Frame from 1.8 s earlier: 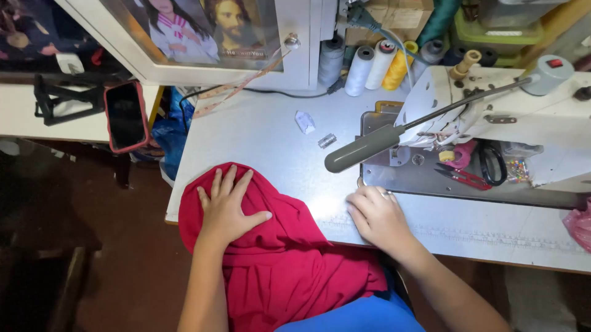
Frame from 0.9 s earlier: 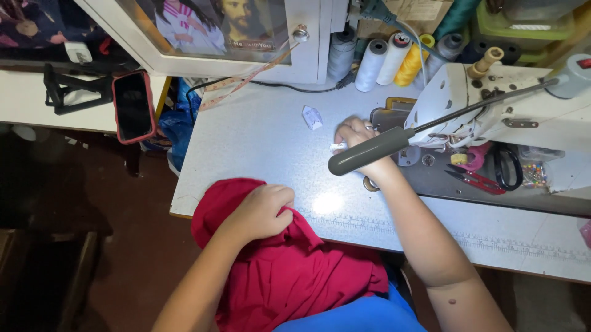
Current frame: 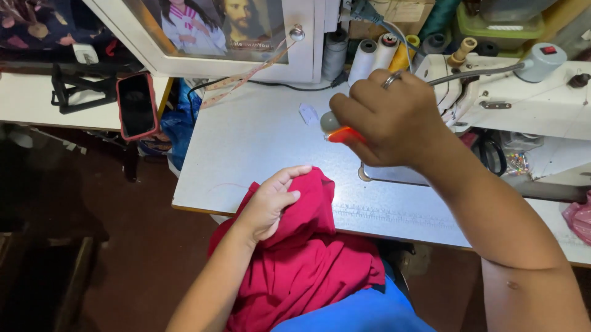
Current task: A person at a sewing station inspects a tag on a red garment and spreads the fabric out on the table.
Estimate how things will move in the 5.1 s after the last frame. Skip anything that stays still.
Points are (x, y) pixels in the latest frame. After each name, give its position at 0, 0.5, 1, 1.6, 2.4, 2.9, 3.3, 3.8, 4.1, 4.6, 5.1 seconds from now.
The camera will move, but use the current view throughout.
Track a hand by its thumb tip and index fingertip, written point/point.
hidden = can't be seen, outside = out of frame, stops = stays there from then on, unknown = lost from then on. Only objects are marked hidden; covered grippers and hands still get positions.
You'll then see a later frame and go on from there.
red garment: (300, 254) (271, 249) (288, 206) (283, 203) (282, 204) (276, 202) (278, 203) (281, 203) (279, 197) stops
metal razor blade: (333, 134) (333, 134) (333, 134) (334, 142) (297, 149) (301, 148) (297, 159) (296, 172) (291, 185) stops
left hand: (299, 196)/(310, 169) (254, 266)/(200, 211) (306, 214)/(289, 180) (311, 227)/(284, 181) (301, 237)/(290, 221) (298, 194)/(290, 197) (289, 189)/(282, 200) (280, 195)/(274, 197) (281, 195)/(273, 197) (284, 200)/(275, 201) (289, 205)/(281, 204)
right hand: (330, 138)/(347, 107) (313, 265)/(308, 244) (296, 110)/(292, 74) (340, 141)/(342, 136) (301, 161)/(297, 162) (307, 157)/(309, 164) (298, 173)/(301, 172) (302, 186)/(305, 188) (295, 198)/(305, 201) (295, 192)/(307, 197) (298, 194)/(309, 201)

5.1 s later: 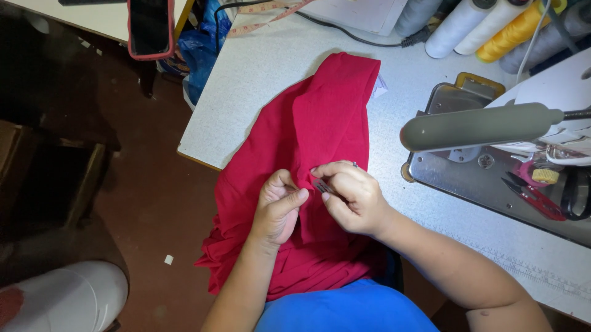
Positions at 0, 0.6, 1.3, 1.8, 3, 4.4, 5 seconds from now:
left hand: (307, 191)/(298, 187) (311, 191)/(304, 186) (313, 193)/(307, 186) (303, 189)/(301, 180) (291, 181)/(289, 183) (306, 192)/(299, 189) (304, 191)/(298, 188)

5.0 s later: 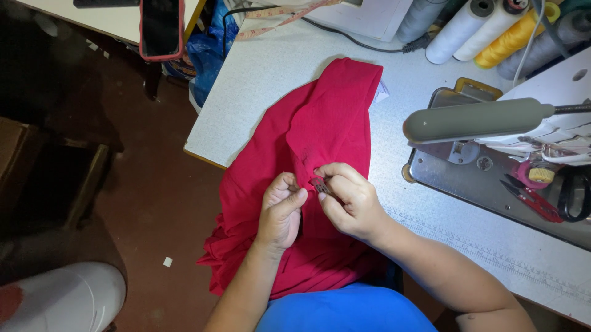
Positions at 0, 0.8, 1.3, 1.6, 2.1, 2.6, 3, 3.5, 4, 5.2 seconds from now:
metal razor blade: (320, 186) (326, 184) (321, 190) (319, 189) (317, 188) (317, 189) (317, 188) (319, 187) (333, 178) (321, 191)
left hand: (308, 187)/(302, 185) (295, 180)/(291, 181) (299, 184)/(292, 183) (302, 185)/(295, 185) (305, 184)/(300, 185) (305, 186)/(300, 187) (305, 185)/(300, 186) (302, 186)/(298, 187) (305, 178)/(295, 178) (305, 187)/(304, 186)

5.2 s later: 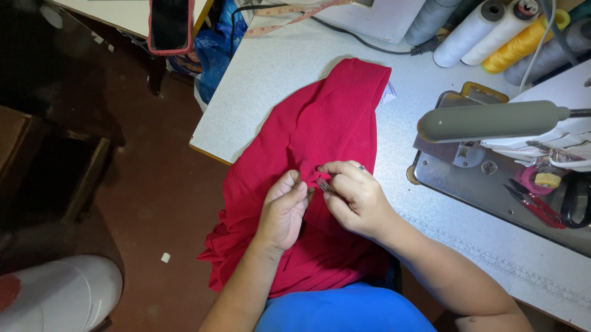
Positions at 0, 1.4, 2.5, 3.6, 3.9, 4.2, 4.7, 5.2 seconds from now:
metal razor blade: (325, 186) (330, 169) (320, 190) (326, 187) (326, 190) (323, 187) (322, 192) (321, 192)
left hand: (308, 182)/(307, 182) (307, 177)/(300, 180) (303, 186)/(300, 189) (299, 183)/(292, 189) (309, 183)/(303, 192) (304, 182)/(302, 182) (308, 189)/(305, 186) (309, 187)/(311, 180)
right hand: (323, 190)/(334, 198) (333, 176)/(343, 184) (318, 194)/(326, 199) (323, 191)/(335, 200) (323, 196)/(336, 205) (322, 191)/(333, 200) stops

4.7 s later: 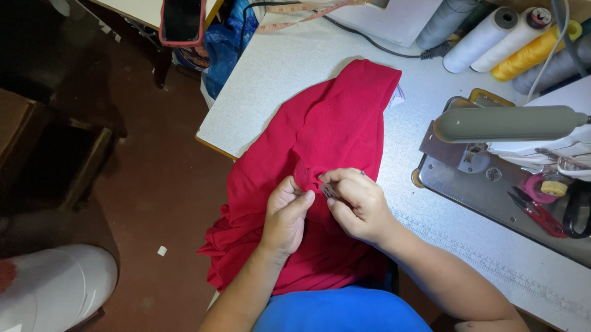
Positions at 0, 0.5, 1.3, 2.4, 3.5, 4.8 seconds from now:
left hand: (315, 189)/(311, 185) (317, 187)/(319, 180) (318, 187)/(308, 186) (312, 191)/(315, 182) (316, 179)/(308, 187) (321, 190)/(324, 186)

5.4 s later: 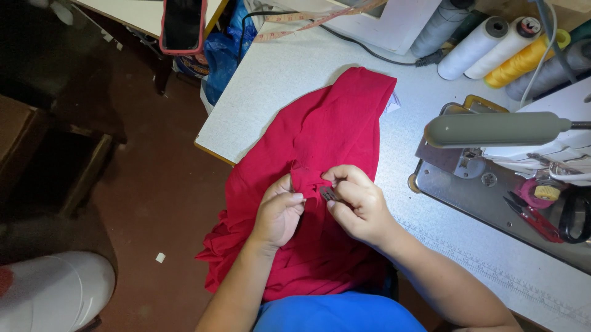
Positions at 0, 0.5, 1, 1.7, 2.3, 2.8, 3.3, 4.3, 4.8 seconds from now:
metal razor blade: (328, 194) (334, 189) (327, 194) (324, 193) (326, 185) (345, 163) (348, 189) (331, 209) (323, 209)
left hand: (306, 192)/(310, 186) (314, 187)/(306, 189) (314, 189)/(307, 185) (317, 195)/(312, 190) (301, 185)/(297, 179) (318, 172)/(310, 173) (332, 181)/(323, 190) (313, 207)/(310, 209) (312, 209)/(308, 210)
right hand: (329, 200)/(339, 206) (333, 195)/(346, 205) (325, 200)/(337, 208) (324, 198)/(333, 204) (325, 190)/(339, 199) (343, 169)/(355, 179) (345, 192)/(356, 200) (329, 214)/(337, 225) (322, 214)/(331, 222)

